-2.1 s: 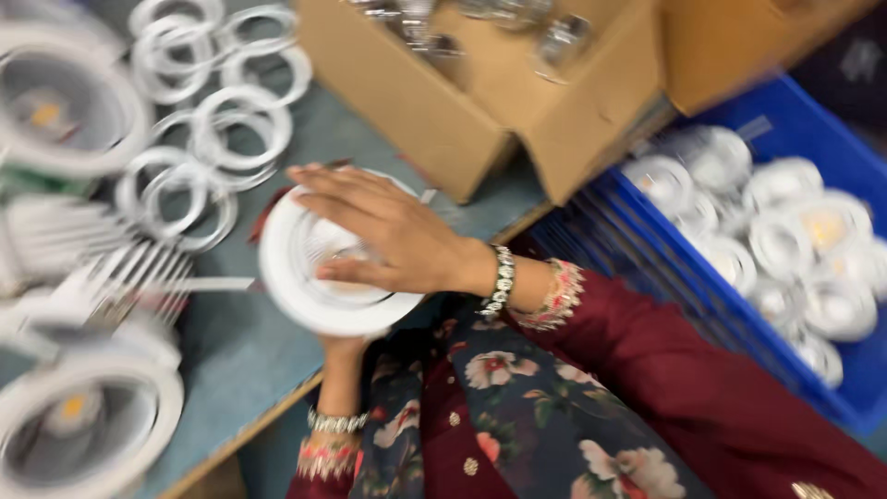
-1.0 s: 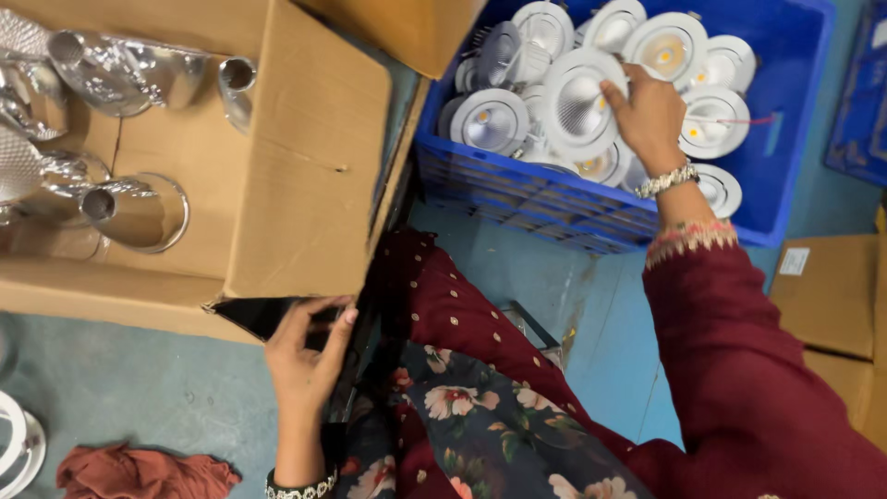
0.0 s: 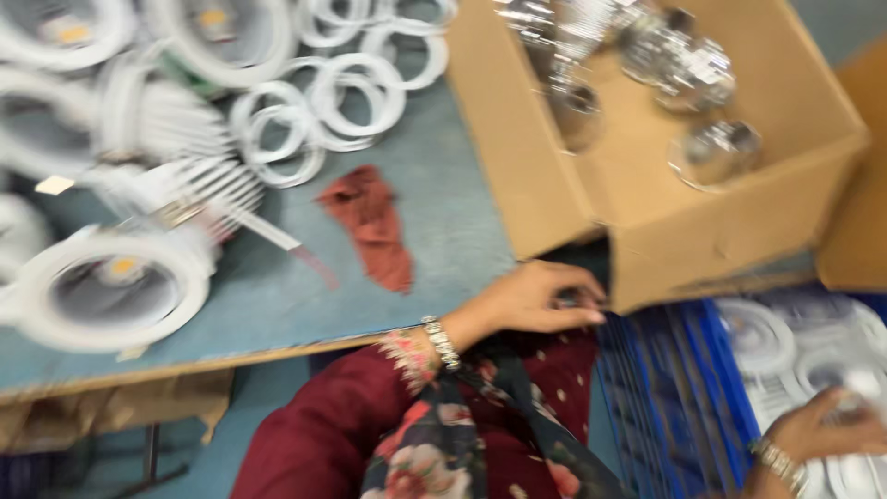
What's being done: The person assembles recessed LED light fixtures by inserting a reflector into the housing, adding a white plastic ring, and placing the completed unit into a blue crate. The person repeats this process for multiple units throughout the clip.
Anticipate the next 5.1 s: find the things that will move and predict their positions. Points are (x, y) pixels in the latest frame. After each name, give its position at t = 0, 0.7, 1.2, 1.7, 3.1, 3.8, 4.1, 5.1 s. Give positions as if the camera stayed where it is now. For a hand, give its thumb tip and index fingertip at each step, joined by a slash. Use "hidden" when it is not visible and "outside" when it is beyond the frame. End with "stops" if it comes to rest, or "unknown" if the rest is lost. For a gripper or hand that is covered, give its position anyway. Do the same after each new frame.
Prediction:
white LED fixture with reflector: (848, 395) hidden hidden hidden hidden (868, 451) stops
white finned light housing: (111, 287) (111, 287) (111, 287) (111, 287) (480, 275) (550, 245) (500, 236) (492, 232)
rust-red cloth: (371, 222) (371, 222) (371, 222) (371, 222) (371, 222) (399, 217) (391, 216) (415, 254)
left hand: (597, 322)/(597, 302) (289, 322)/(298, 304) (104, 367)/(119, 350) (44, 363)/(42, 353) (404, 282)/(407, 251) (398, 177)/(365, 160) (373, 204)/(373, 193) (470, 255)/(488, 231)
right hand: (837, 391)/(867, 398) (491, 481)/(467, 460) unknown

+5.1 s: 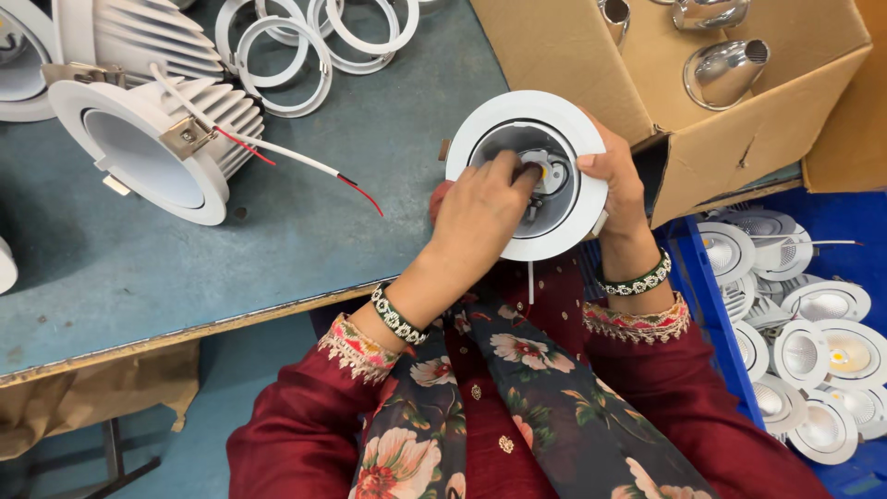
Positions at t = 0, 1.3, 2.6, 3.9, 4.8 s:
white finned light housing: (527, 175) (536, 183) (537, 172) (533, 182) (463, 185)
rust-red cloth: (443, 201) (452, 176) (440, 163) (450, 217) (354, 146)
left hand: (516, 196)/(536, 169) (523, 207)/(543, 184) (515, 183)/(527, 155) (458, 177)/(487, 150) (476, 254)/(448, 176)
right hand: (590, 161)/(552, 111) (602, 167)/(555, 120) (600, 163)/(560, 122) (598, 175)/(554, 124) (540, 150)/(505, 140)

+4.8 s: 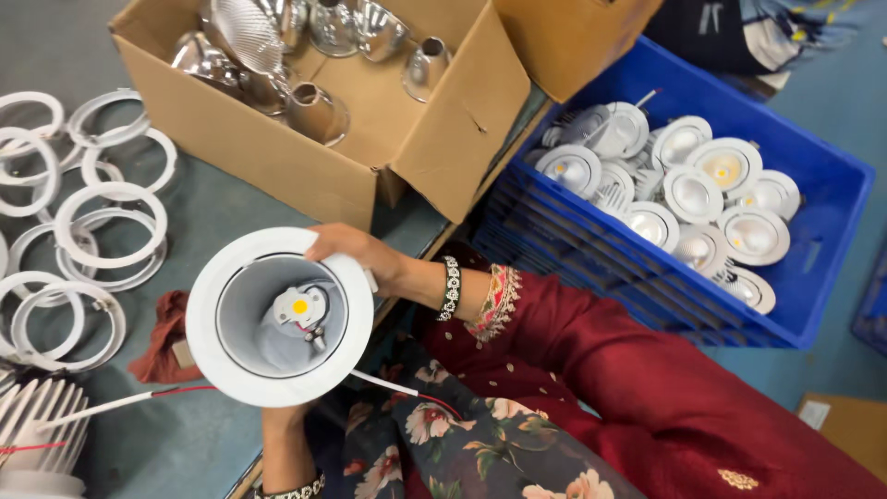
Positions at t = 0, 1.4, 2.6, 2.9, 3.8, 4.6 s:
white finned light housing: (280, 316) (321, 303) (325, 300) (315, 300) (321, 296) (325, 297)
silver faceted reflector cup: hidden (383, 85) (267, 340) (263, 343) (281, 341) (275, 349)
left hand: (344, 352)/(277, 307) (351, 351)/(300, 314) (344, 351)/(295, 323) (341, 350)/(297, 320) (342, 351)/(305, 327) (352, 352)/(291, 321)
right hand: (315, 246)/(287, 255) (430, 71)/(396, 25) (332, 352)/(297, 321) (331, 350)/(293, 321) (331, 355)/(307, 324) (312, 384)/(276, 330)

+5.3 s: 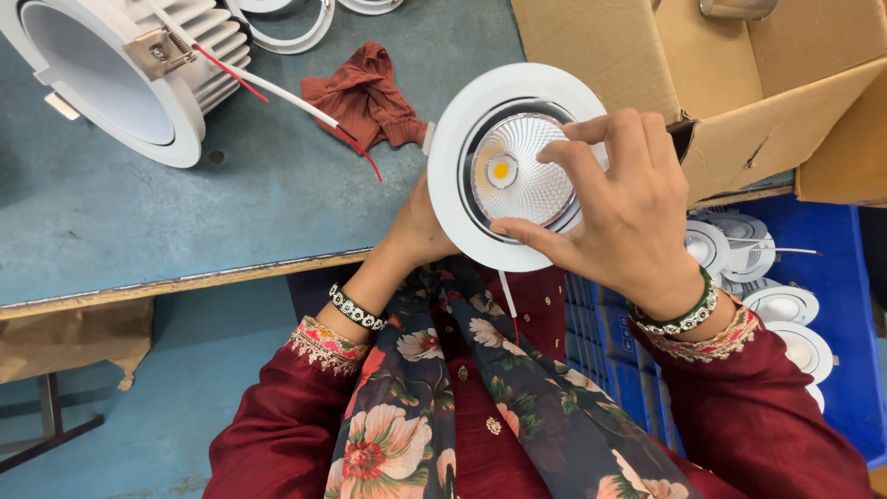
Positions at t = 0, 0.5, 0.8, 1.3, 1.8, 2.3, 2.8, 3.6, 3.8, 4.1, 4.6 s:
white finned light housing: (518, 166) (529, 177) (532, 178) (545, 188) (558, 186) (550, 182) (556, 189) (511, 175) (503, 172) (469, 186) (513, 214)
silver faceted reflector cup: (524, 171) (532, 180) (534, 183) (554, 191) (578, 189) (577, 187) (575, 189) (539, 171) (514, 167) (468, 176) (513, 213)
left hand: (497, 234)/(477, 159) (500, 239)/(475, 156) (502, 237)/(474, 154) (525, 230)/(489, 141) (531, 237)/(501, 144) (530, 234)/(502, 142) (536, 236)/(514, 149) (507, 232)/(458, 138) (500, 234)/(453, 139) (466, 250)/(457, 190) (487, 259)/(443, 152)
right hand: (500, 218)/(554, 154) (504, 235)/(527, 159) (518, 242)/(524, 164) (535, 246)/(552, 178) (545, 243)/(569, 177) (553, 248)/(550, 183) (556, 243)/(553, 188) (526, 225)/(518, 157) (509, 228)/(483, 169) (504, 222)/(455, 204) (398, 25)/outside

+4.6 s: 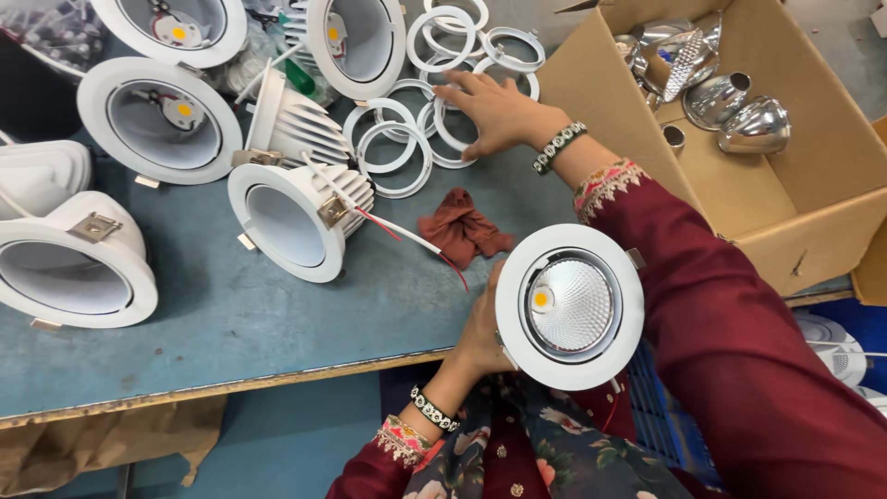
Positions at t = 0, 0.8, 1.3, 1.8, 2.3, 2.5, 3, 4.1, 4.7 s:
white finned light housing: (570, 306) (537, 282) (542, 283) (543, 284) (545, 284) (550, 282) (528, 256) (511, 303) (776, 421)
silver faceted reflector cup: (570, 305) (550, 281) (554, 284) (555, 285) (547, 291) (544, 291) (518, 250) (512, 304) (777, 422)
white plastic ring: (466, 116) (563, 277) (562, 280) (559, 285) (554, 284) (553, 281) (526, 255) (517, 304) (783, 423)
left hand: (549, 346)/(508, 256) (542, 313)/(501, 253) (548, 313)/(505, 260) (550, 311)/(502, 260) (551, 313)/(499, 260) (553, 316)/(501, 258) (535, 305)/(502, 255) (535, 341)/(509, 291) (658, 367)/(678, 333)
right hand: (469, 164)/(438, 91) (533, 324)/(553, 218) (528, 327)/(551, 227) (542, 342)/(531, 243) (517, 319)/(520, 231) (518, 316)/(530, 229) (497, 284)/(542, 166) (614, 323)/(614, 275) (810, 434)/(824, 419)

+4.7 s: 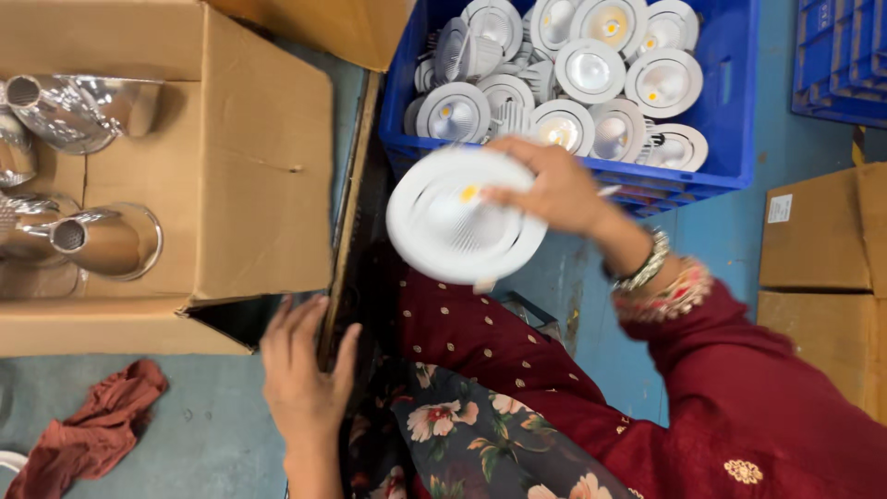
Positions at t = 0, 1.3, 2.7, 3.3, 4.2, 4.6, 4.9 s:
white finned light housing: (467, 215) (602, 91) hidden hidden hidden hidden hidden
white finned light housing: outside outside outside (166, 452) (54, 482) (134, 487) (145, 483)
rust-red cloth: (90, 432) (90, 432) (90, 432) (37, 426) outside (120, 475) (146, 470)
left hand: (360, 328)/(324, 302) (340, 336)/(293, 309) outside outside outside (211, 498)/(125, 481) (274, 476)/(172, 442)
right hand: (487, 197)/(485, 160) (535, 60)/(557, 37) (226, 410)/(206, 393) (219, 399)/(167, 372) (45, 483)/outside (142, 451)/(52, 431) (146, 446)/(71, 431)

